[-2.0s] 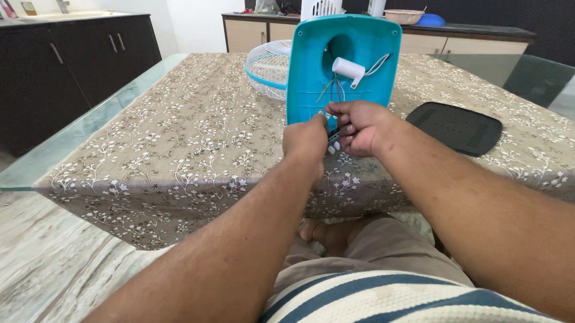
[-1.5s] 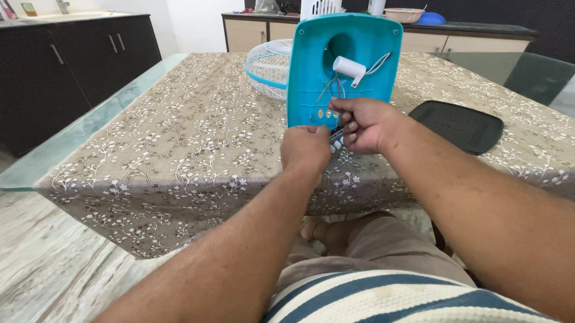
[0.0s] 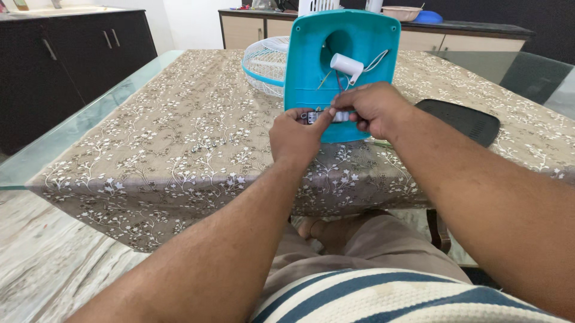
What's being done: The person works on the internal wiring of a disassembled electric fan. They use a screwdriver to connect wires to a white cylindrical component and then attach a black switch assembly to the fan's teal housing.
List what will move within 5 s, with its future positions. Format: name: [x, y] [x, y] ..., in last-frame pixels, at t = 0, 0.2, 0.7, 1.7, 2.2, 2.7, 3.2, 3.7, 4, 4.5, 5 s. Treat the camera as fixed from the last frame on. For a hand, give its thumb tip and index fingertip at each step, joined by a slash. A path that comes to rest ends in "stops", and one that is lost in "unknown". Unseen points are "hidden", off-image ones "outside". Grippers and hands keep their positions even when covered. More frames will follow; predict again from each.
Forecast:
left hand: [334, 113]/[310, 120] [341, 109]/[317, 116] [343, 109]/[313, 115] [342, 108]/[314, 115] [342, 111]/[313, 114] [344, 110]/[317, 113] [343, 109]/[316, 112] [346, 109]/[315, 111] [344, 108]/[314, 109] [343, 109]/[314, 109] [345, 115]/[320, 106]
right hand: [335, 102]/[337, 102] [337, 99]/[336, 99] [340, 94]/[343, 99] [336, 95]/[341, 100] [337, 97]/[341, 99] [334, 97]/[338, 98] [333, 98]/[337, 100] [335, 97]/[343, 100] [333, 93]/[339, 96] [336, 96]/[333, 93] [338, 104]/[340, 84]

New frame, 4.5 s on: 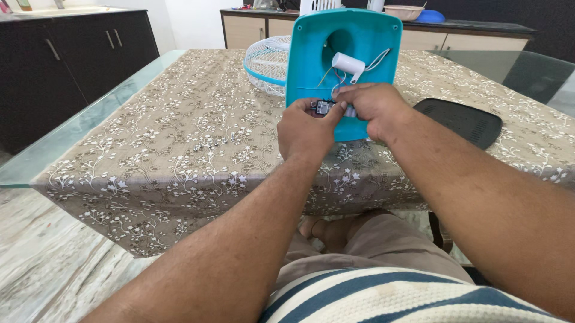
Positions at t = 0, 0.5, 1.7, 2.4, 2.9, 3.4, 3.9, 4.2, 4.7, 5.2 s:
black switch assembly with white buttons: [332, 109] [333, 111] [330, 110] [329, 111] [328, 112] [329, 113] [328, 114] [325, 117] [320, 124] [317, 123]
left hand: [345, 108]/[316, 107] [347, 114]/[322, 104] [345, 113]/[318, 108] [345, 113]/[317, 109] [344, 113]/[317, 110] [343, 113]/[316, 111] [341, 117]/[319, 115] [335, 120]/[315, 116] [333, 125]/[309, 121] [329, 121]/[311, 124]
right hand: [338, 94]/[335, 92] [340, 102]/[342, 82] [335, 107]/[327, 97] [334, 105]/[326, 98] [334, 105]/[325, 100] [334, 108]/[332, 102] [334, 108]/[335, 104] [332, 109]/[330, 98] [323, 91]/[322, 96] [323, 85]/[320, 90]

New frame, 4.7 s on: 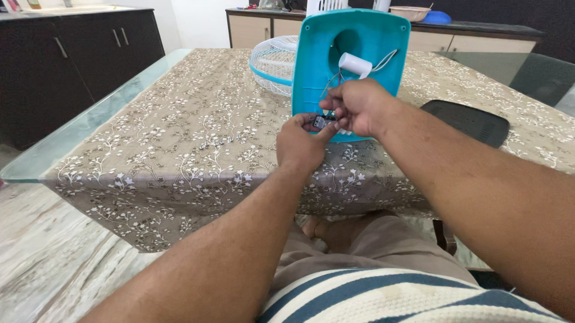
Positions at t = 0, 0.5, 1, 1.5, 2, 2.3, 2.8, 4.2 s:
black switch assembly with white buttons: [327, 125] [324, 124] [332, 108] [334, 100] [335, 100] [334, 102] [336, 104] [331, 100]
left hand: [341, 125]/[316, 122] [337, 122]/[317, 125] [346, 104]/[326, 109] [350, 97]/[322, 97] [352, 97]/[321, 93] [348, 100]/[318, 93] [348, 103]/[325, 105] [343, 95]/[315, 96]
right hand: [330, 92]/[329, 97] [330, 86]/[327, 91] [349, 82]/[347, 84] [351, 82]/[351, 85] [351, 78]/[349, 79] [345, 86]/[345, 79] [339, 90]/[336, 86] [344, 90]/[352, 67]

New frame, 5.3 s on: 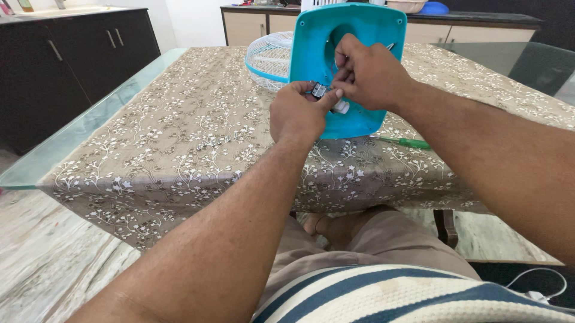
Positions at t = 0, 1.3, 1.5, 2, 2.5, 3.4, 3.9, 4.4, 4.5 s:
left hand: [343, 95]/[313, 94] [341, 102]/[317, 97] [341, 102]/[316, 97] [344, 105]/[316, 92] stops

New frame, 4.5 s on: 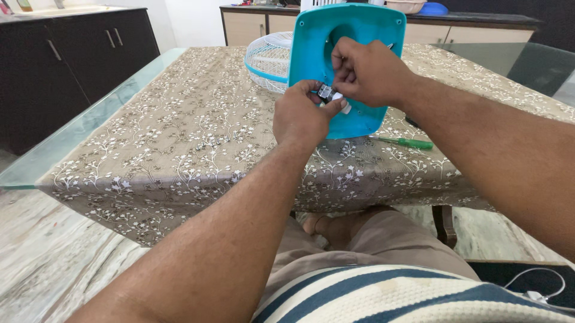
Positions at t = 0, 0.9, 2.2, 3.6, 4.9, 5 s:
black switch assembly with white buttons: [332, 97] [331, 94] [332, 107] [335, 111] [335, 104] [336, 104]
left hand: [345, 105]/[320, 90] [342, 102]/[317, 91] [333, 108]/[312, 108] [330, 119]/[305, 107] [328, 113]/[302, 93] [328, 113]/[302, 96]
right hand: [337, 86]/[342, 67] [334, 86]/[332, 79] [349, 112]/[351, 117] [350, 118]/[349, 121] [351, 102]/[355, 104] [354, 97]/[357, 104]

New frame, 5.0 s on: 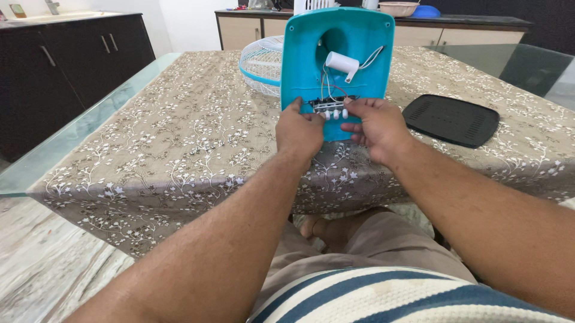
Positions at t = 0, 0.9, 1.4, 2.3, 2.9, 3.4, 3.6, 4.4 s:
left hand: [322, 117]/[296, 100] [324, 119]/[335, 108] [312, 120]/[323, 118] [322, 118]/[307, 116] [317, 117]/[309, 112] [316, 115]/[308, 114] [319, 114]/[309, 113] [313, 115]/[298, 112]
right hand: [346, 100]/[350, 107] [350, 103]/[337, 114] [341, 105]/[333, 114] [347, 116]/[350, 112] [352, 115]/[353, 114] [352, 120]/[352, 117] [354, 118]/[352, 117] [351, 116]/[352, 109]

